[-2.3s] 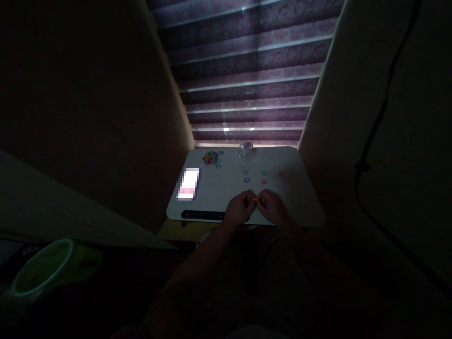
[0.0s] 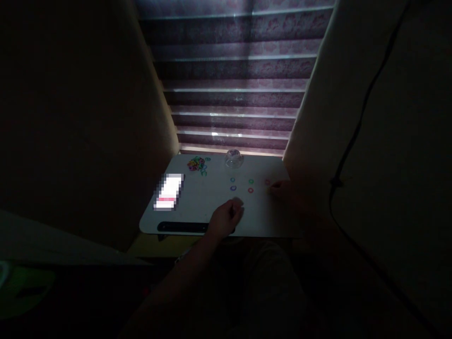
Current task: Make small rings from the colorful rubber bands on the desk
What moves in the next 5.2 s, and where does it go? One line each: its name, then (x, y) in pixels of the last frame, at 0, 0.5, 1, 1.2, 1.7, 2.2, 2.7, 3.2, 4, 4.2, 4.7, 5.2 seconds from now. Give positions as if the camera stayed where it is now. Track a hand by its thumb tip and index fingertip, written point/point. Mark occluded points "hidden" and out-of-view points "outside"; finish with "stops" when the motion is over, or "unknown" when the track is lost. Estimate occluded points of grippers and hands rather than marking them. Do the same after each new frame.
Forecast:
pale blue rubber band: hidden hidden hidden hidden hidden (221, 191) (243, 201) stops
right hand: (270, 189)/(269, 191) (265, 205)/(266, 208) (264, 207)/(265, 210) (264, 207)/(265, 211) (263, 207)/(265, 212) (263, 206)/(264, 210) (244, 206)/(244, 206) stops

